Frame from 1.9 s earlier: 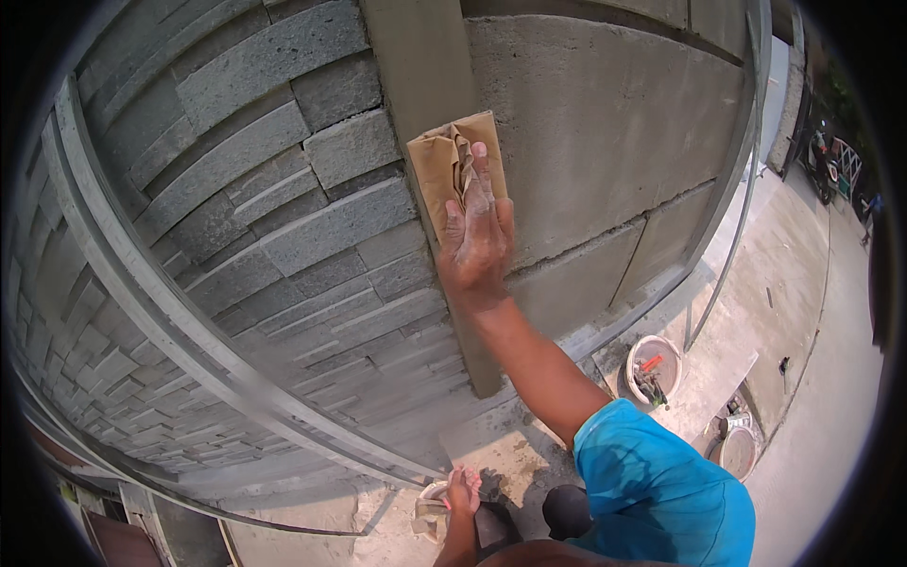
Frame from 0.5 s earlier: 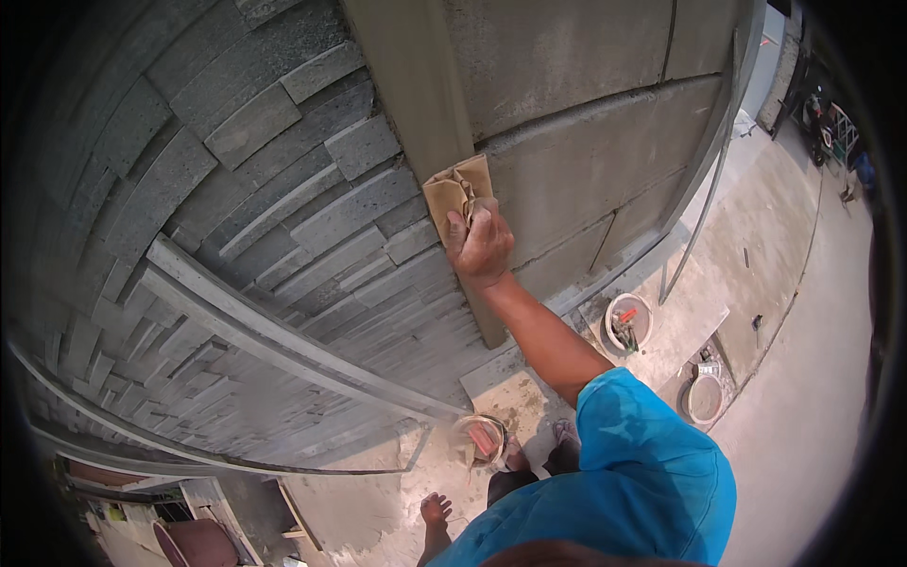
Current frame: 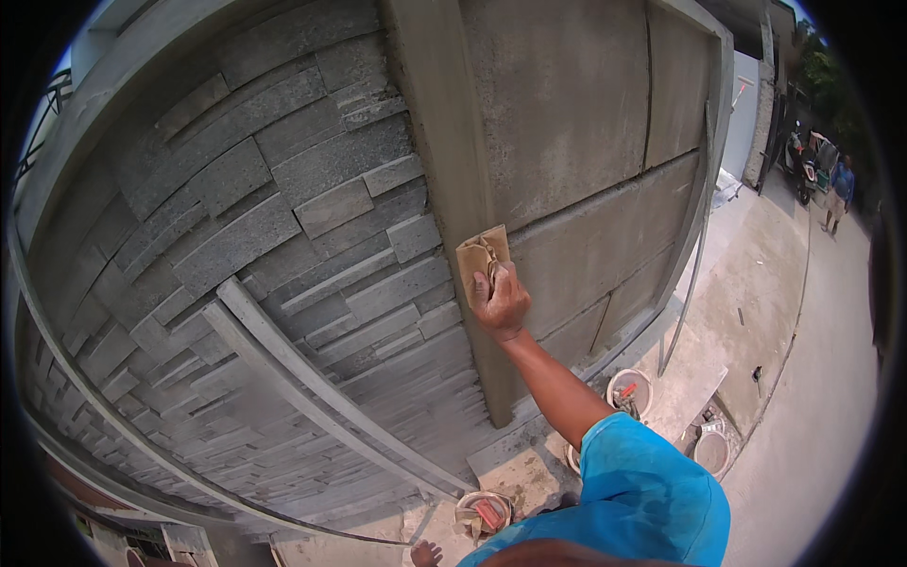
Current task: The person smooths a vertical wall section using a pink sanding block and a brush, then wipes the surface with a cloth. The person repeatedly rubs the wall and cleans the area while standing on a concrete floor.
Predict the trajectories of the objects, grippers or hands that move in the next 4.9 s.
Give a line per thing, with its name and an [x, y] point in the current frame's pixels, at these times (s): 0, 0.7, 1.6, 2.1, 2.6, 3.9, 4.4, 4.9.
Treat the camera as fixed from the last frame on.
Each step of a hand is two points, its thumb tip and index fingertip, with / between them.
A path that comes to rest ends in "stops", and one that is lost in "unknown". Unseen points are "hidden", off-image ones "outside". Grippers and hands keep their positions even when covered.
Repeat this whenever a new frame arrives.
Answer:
folded brown paper pad: [483, 259] outside hidden hidden [413, 6] [482, 257] [465, 250] [486, 305]
left hand: [417, 539]/[425, 538] [429, 511]/[436, 510] [457, 506]/[461, 505] [480, 512]/[481, 511] [470, 521]/[470, 521] [442, 524]/[443, 524] [429, 539]/[433, 538] [443, 558]/[442, 556]
right hand: [471, 260]/[486, 252] outside outside outside outside [463, 247]/[484, 250] [459, 260]/[480, 260] [453, 238]/[476, 237]

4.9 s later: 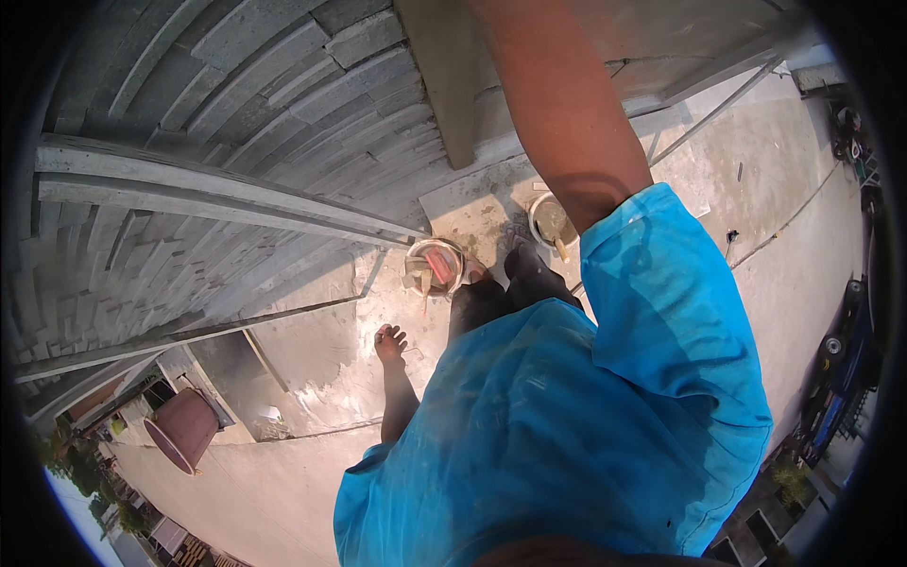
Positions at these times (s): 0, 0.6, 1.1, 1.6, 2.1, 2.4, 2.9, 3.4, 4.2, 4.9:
folded brown paper pad: [451, 19] [471, 82] [527, 140] hidden hidden hidden hidden hidden hidden hidden
left hand: [387, 328]/[387, 325] [397, 345]/[395, 346] [402, 335]/[399, 338] [392, 298]/[390, 299] [424, 307]/[422, 309] [428, 307]/[426, 309] [423, 301]/[423, 303] [426, 317]/[425, 318] [439, 323]/[434, 323] [454, 313]/[449, 316]
right hand: outside [457, 72]/[483, 79] [518, 128]/[535, 123] unknown

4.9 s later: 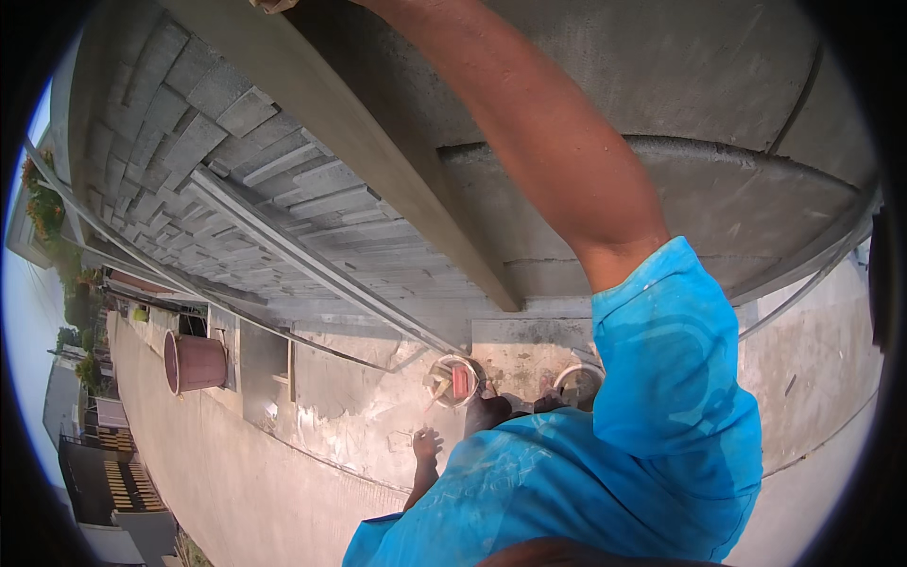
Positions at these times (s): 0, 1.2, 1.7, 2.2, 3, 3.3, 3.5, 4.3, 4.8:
folded brown paper pad: [272, 4] [454, 225] [338, 148] [460, 227] [394, 211] [462, 257] [380, 201] [410, 233] [425, 250]
left hand: [428, 436]/[425, 437] [417, 451]/[413, 451] [421, 457]/[417, 456] [423, 461]/[419, 459] [425, 466]/[421, 464] [429, 470]/[424, 468] [428, 475]/[425, 472] [441, 470]/[438, 468] [445, 467]/[441, 466]
right hand: outside [468, 229]/[474, 207] [358, 145]/[364, 132] [471, 234]/[475, 218] [403, 223]/[403, 196] [471, 261]/[466, 248] [388, 213]/[389, 189] [419, 245]/[417, 224] [432, 261]/[428, 237]

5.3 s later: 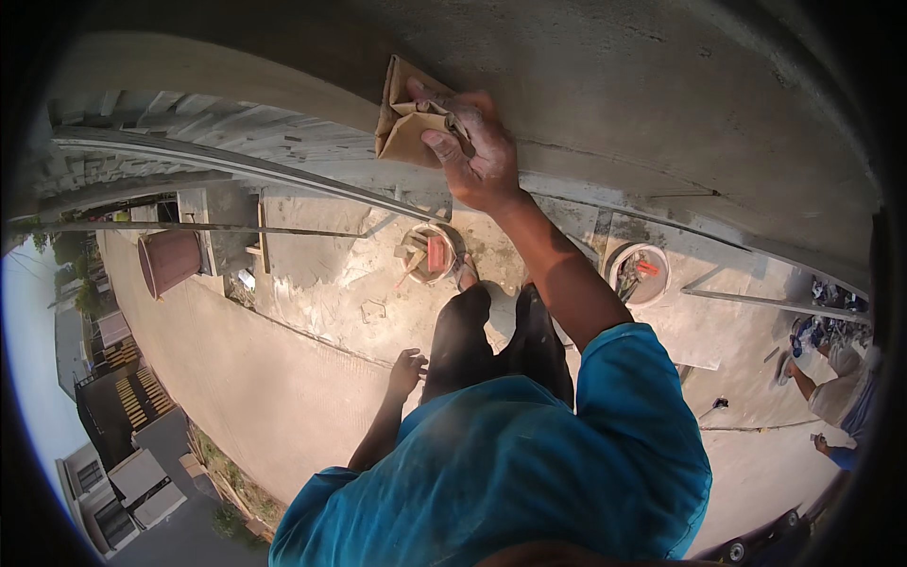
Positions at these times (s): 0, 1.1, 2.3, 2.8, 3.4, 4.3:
folded brown paper pad: [414, 119] [433, 158] hidden [514, 175] [517, 172] [502, 163]
left hand: [421, 356]/[419, 351] [401, 367]/[396, 374] [373, 286]/[368, 288] [372, 286]/[369, 288] [373, 282]/[369, 284] [376, 279]/[372, 280]
right hand: [421, 139]/[423, 102] [428, 89]/[430, 44] [508, 152]/[507, 136] [519, 170]/[521, 159] [517, 173]/[520, 163] [506, 173]/[508, 156]

